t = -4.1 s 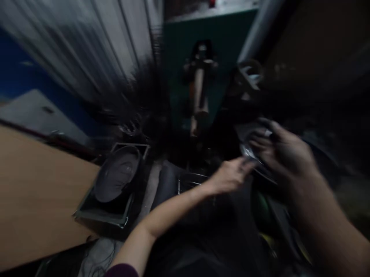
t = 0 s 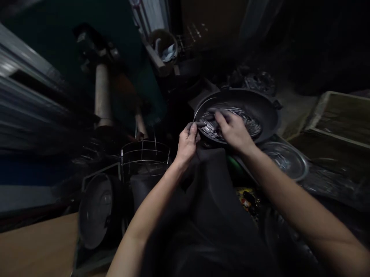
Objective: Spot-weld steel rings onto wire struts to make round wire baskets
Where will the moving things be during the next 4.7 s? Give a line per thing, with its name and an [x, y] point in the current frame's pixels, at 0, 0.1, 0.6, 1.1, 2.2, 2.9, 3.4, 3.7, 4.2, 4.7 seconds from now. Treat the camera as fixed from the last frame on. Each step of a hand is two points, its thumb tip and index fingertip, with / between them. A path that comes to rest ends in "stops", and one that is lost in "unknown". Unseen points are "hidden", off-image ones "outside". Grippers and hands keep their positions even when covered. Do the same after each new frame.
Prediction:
round wire basket: [145, 160] [145, 160] [146, 158] [147, 158] [150, 155] [147, 157] [146, 155] [145, 155] [148, 154] [148, 154]
curved wire strut: [201, 108] [192, 114] [169, 119] [147, 127] [149, 131] [135, 136] [130, 135] [132, 135] [138, 134] [145, 139]
left hand: [200, 121]/[205, 126] [190, 122]/[199, 125] [115, 158]/[106, 148] [121, 145]/[127, 151] [139, 163]/[125, 145] [131, 162]/[124, 152] stops
right hand: [209, 116]/[207, 120] [196, 144]/[195, 146] [168, 138]/[167, 137] [152, 137]/[152, 139] [140, 121]/[143, 124] [124, 126]/[131, 123] [120, 126]/[131, 126] [123, 128]/[132, 126] [127, 127]/[134, 125] [128, 129]/[134, 127]

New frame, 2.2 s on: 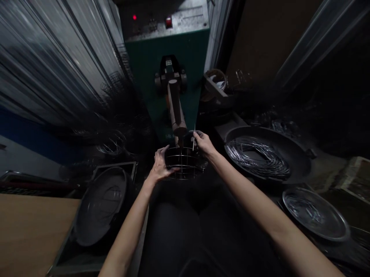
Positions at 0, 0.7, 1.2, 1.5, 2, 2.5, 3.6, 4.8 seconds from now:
round wire basket: [184, 162] [182, 163] [180, 161] [179, 160] [181, 161] [181, 160] [191, 172] [208, 222]
curved wire strut: [194, 140] [184, 141] [180, 139] [180, 139] [185, 140] [188, 146] [200, 149] [197, 181]
left hand: [178, 166]/[169, 146] [169, 163]/[165, 152] [166, 162]/[163, 151] [166, 161]/[163, 150] [165, 162]/[163, 150] [165, 162]/[163, 150] [175, 178]/[181, 164] [203, 199]/[202, 186]
right hand: [190, 130]/[190, 133] [182, 130]/[183, 129] [178, 129]/[182, 132] [178, 131]/[182, 132] [179, 131]/[181, 131] [178, 133]/[181, 133] [196, 135]/[201, 137] [192, 167]/[187, 164]

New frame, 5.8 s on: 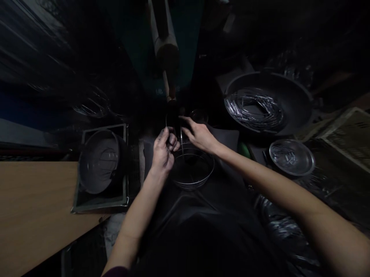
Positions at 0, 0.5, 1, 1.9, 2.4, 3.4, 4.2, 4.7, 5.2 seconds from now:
round wire basket: [192, 168] [187, 164] [190, 162] [183, 130] [174, 116] [171, 115] [165, 116] [165, 117] [183, 128]
curved wire strut: [168, 129] [170, 133] [174, 139] hidden hidden hidden hidden hidden hidden
left hand: [169, 127]/[173, 131] [173, 151]/[173, 140] [182, 185]/[181, 173] [175, 132]/[172, 115] [167, 119]/[154, 103] [160, 111]/[146, 96] [154, 113]/[137, 99] [153, 113]/[136, 99] [167, 137]/[159, 113]
right hand: [184, 129]/[179, 120] [190, 155]/[189, 160] [173, 175]/[168, 167] [178, 100]/[185, 99] [168, 89]/[179, 88] [175, 68]/[180, 75] unknown

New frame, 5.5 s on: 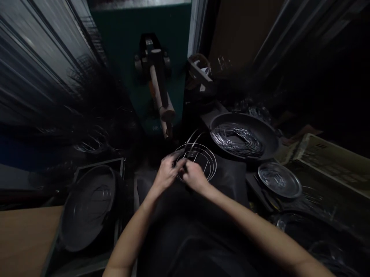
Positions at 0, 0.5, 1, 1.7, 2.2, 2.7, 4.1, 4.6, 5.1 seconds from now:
round wire basket: [195, 162] [200, 175] [212, 229] [204, 223] [196, 207] [195, 207] [192, 205] [177, 183] [171, 176]
left hand: [180, 160]/[182, 154] [179, 163]/[179, 168] [178, 172]/[180, 175] [166, 160]/[171, 150] [160, 144]/[164, 143] [163, 143]/[164, 145] [141, 168]/[147, 166] [161, 177]/[160, 180] unknown
right hand: [180, 170]/[177, 168] [221, 156]/[212, 150] [205, 170]/[198, 163] [194, 153]/[183, 147] [186, 141]/[177, 135] [185, 140]/[177, 137] [199, 148]/[196, 150] [240, 157]/[233, 155] [274, 179]/[275, 177]

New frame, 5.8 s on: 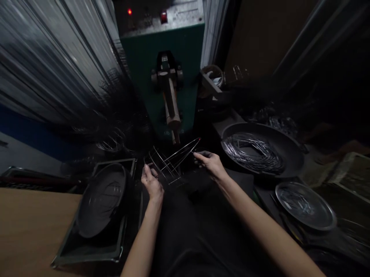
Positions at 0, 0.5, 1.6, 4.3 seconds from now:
round wire basket: [165, 165] [158, 163] [155, 165] [161, 164]
short wire piece: [193, 153] [182, 150] [180, 147] hidden
left hand: [146, 164]/[152, 165] [142, 163]/[149, 167] [139, 158]/[144, 163] [145, 163]/[149, 167]
right hand: [193, 153]/[195, 156] [181, 149]/[185, 151] [180, 145]/[183, 149] [265, 173]/[267, 179]

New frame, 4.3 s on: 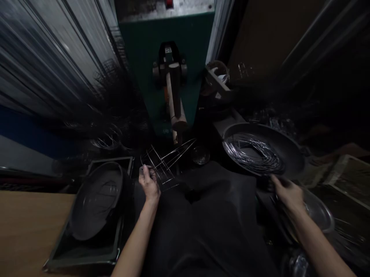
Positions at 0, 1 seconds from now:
right hand: [269, 177]/[271, 183] [183, 152]/[185, 153]

